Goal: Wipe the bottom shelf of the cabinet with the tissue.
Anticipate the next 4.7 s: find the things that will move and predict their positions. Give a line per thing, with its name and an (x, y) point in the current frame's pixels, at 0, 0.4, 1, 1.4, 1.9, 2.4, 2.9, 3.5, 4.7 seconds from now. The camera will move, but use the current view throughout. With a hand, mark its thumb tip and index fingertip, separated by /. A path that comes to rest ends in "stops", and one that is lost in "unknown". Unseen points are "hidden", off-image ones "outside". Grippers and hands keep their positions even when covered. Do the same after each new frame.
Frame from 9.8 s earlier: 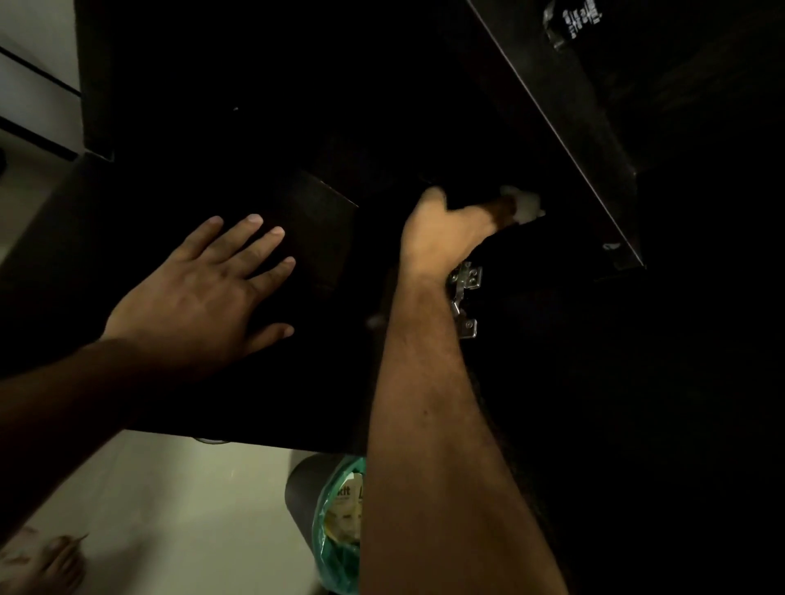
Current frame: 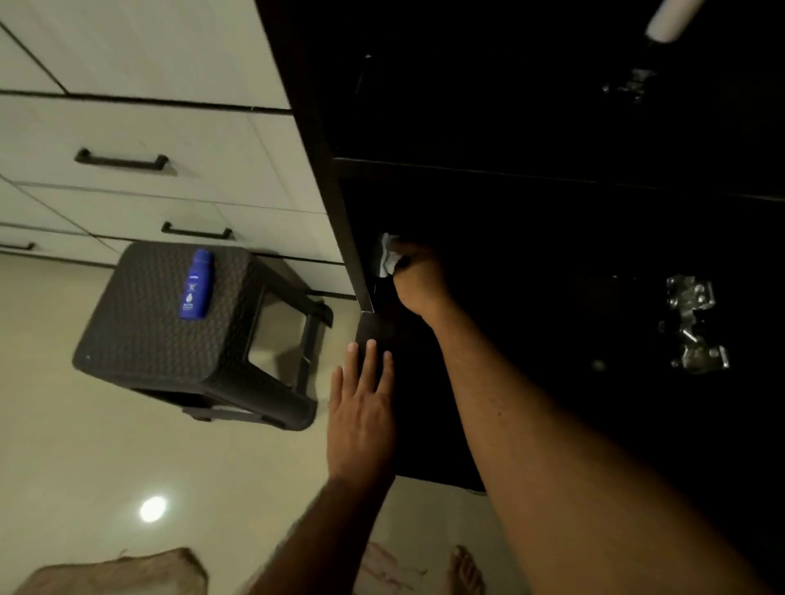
crumpled white tissue: (389, 255) (382, 245) (386, 258) (390, 261) (393, 237) (395, 213) (371, 216) (346, 210) (268, 357)
left hand: (390, 408)/(385, 355) (385, 385)/(371, 342) (287, 254)/(340, 233) (287, 246)/(344, 232) (280, 233)/(352, 232) (277, 227)/(351, 236) (272, 219)/(347, 237) (211, 247)/(302, 249) (208, 348)/(227, 338)
right hand: (395, 266)/(386, 251) (400, 256)/(385, 243) (417, 239)/(400, 246) (402, 255)/(378, 251) (412, 233)/(377, 221) (413, 204)/(375, 197) (338, 252)/(335, 254) (347, 210)/(366, 185) (250, 363)/(252, 347)

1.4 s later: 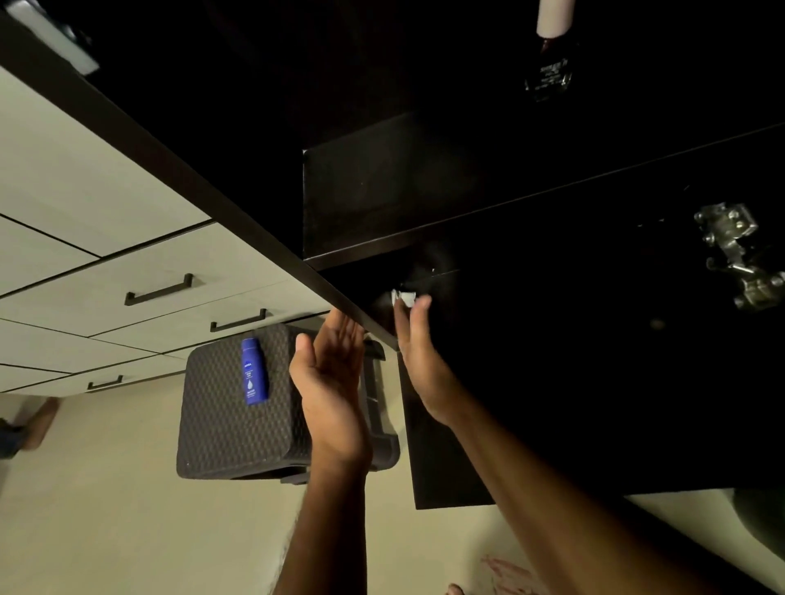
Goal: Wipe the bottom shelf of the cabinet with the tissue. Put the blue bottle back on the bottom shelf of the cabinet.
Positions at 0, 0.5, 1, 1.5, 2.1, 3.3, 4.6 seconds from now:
crumpled white tissue: (405, 298) (398, 278) (387, 262) (367, 272) (340, 282) (326, 427) (228, 406)
left hand: (301, 335)/(347, 300) (290, 330)/(354, 298) (286, 324)/(355, 300) (279, 318)/(352, 302) (238, 364)/(316, 330) (271, 442)/(284, 426) (189, 407)/(191, 402)
right hand: (409, 296)/(390, 294) (409, 278)/(377, 270) (390, 268)/(366, 253) (345, 326)/(347, 321) (336, 291)/(346, 261) (312, 441)/(308, 425) (216, 397)/(219, 388)

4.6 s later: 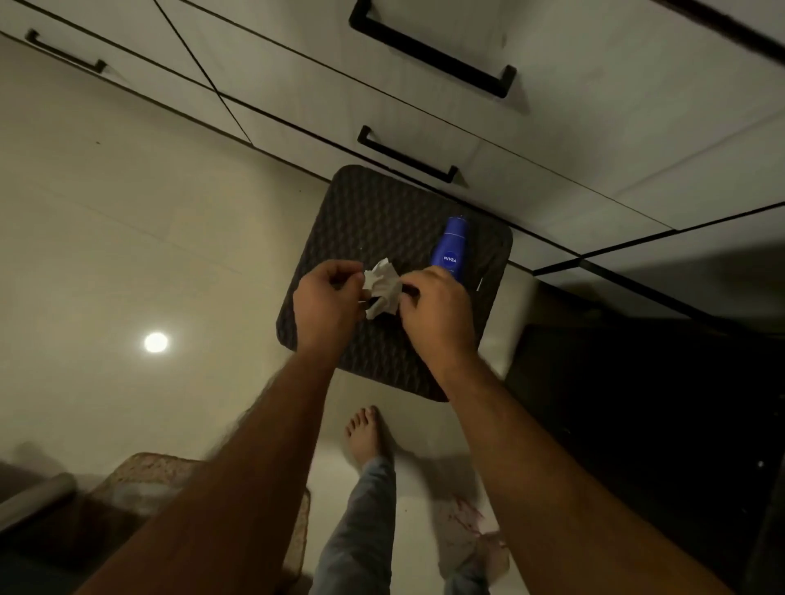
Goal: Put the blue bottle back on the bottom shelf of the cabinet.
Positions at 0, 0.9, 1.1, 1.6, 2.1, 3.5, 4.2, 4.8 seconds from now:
blue Nivea lotion bottle: (449, 252) (463, 278) (502, 319) outside outside outside stops
left hand: (357, 274)/(359, 266) (446, 288)/(440, 267) (486, 334)/(480, 310) outside outside outside unknown
right hand: (407, 288)/(407, 271) (476, 297)/(484, 272) (518, 344)/(524, 313) outside outside outside unknown

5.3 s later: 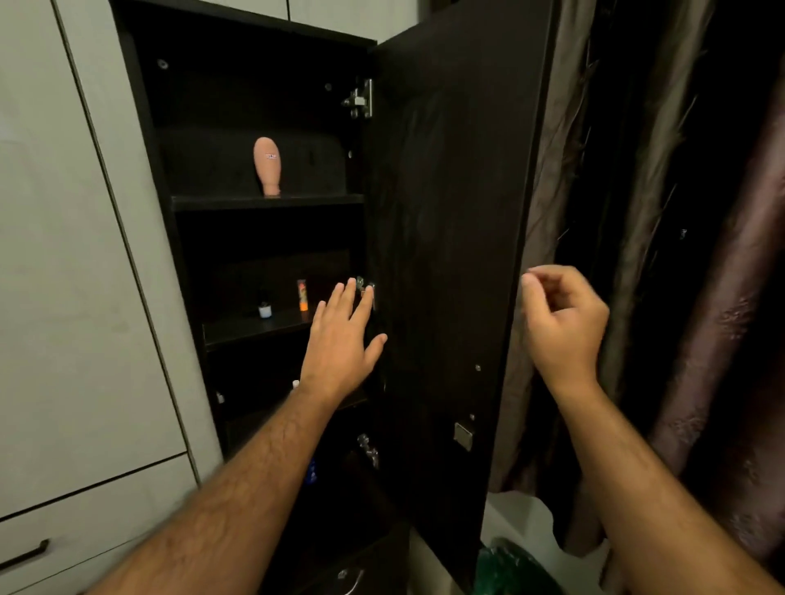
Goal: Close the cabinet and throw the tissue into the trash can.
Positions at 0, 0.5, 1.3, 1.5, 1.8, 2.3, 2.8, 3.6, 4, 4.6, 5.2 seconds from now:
dark mirrored cabinet door: (448, 282) (435, 283) (417, 283) (406, 282) (384, 287) (332, 290) (310, 291) (315, 282) (312, 273) (303, 434) (303, 434)
left hand: (382, 330)/(366, 282) (435, 326)/(418, 281) (473, 336)/(439, 285) (448, 340)/(412, 286) (395, 347)/(358, 287) (278, 343)/(244, 292) (205, 324)/(174, 287) (183, 302)/(164, 284) (180, 299)/(165, 284) (182, 378)/(161, 363) (76, 590)/(51, 587)
right hand: (528, 274)/(522, 273) (508, 347)/(499, 340) (466, 372)/(453, 389) (443, 383)/(429, 397) (405, 394)/(395, 410) (314, 397)/(304, 411) (249, 379)/(245, 394) (218, 352)/(220, 367) (215, 347)/(219, 362) (226, 406)/(234, 415) (139, 559)/(157, 560)

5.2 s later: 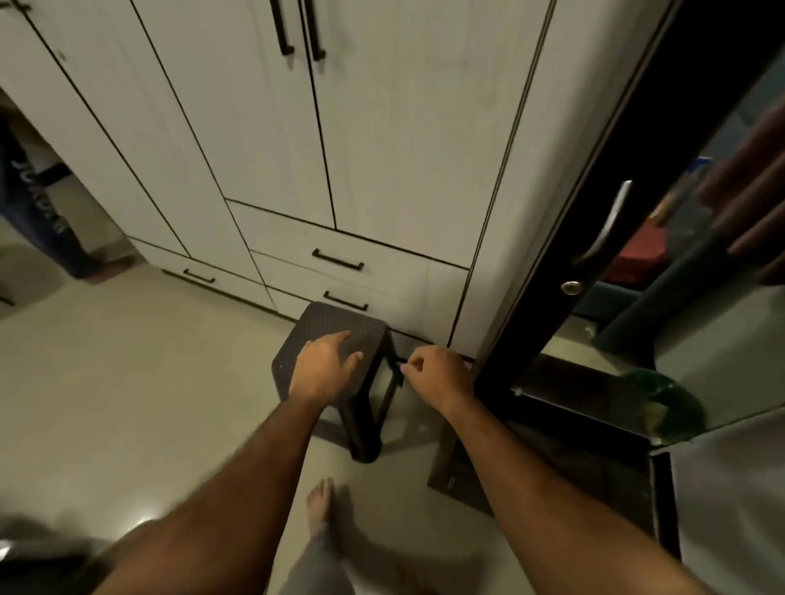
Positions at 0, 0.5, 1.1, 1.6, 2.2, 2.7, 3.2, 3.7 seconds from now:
crumpled white tissue: hidden (307, 325) (321, 342) (336, 346) (426, 415) (544, 541) outside outside
left hand: (359, 352)/(347, 331) (307, 349)/(305, 338) (321, 349)/(316, 343) (328, 349)/(330, 345) (420, 418)/(419, 403) (526, 536)/(522, 537) outside outside
right hand: (402, 365)/(413, 378) (336, 348)/(344, 354) (338, 349)/(338, 346) (346, 343)/(344, 345) (429, 412)/(425, 410) (544, 539)/(552, 526) outside outside

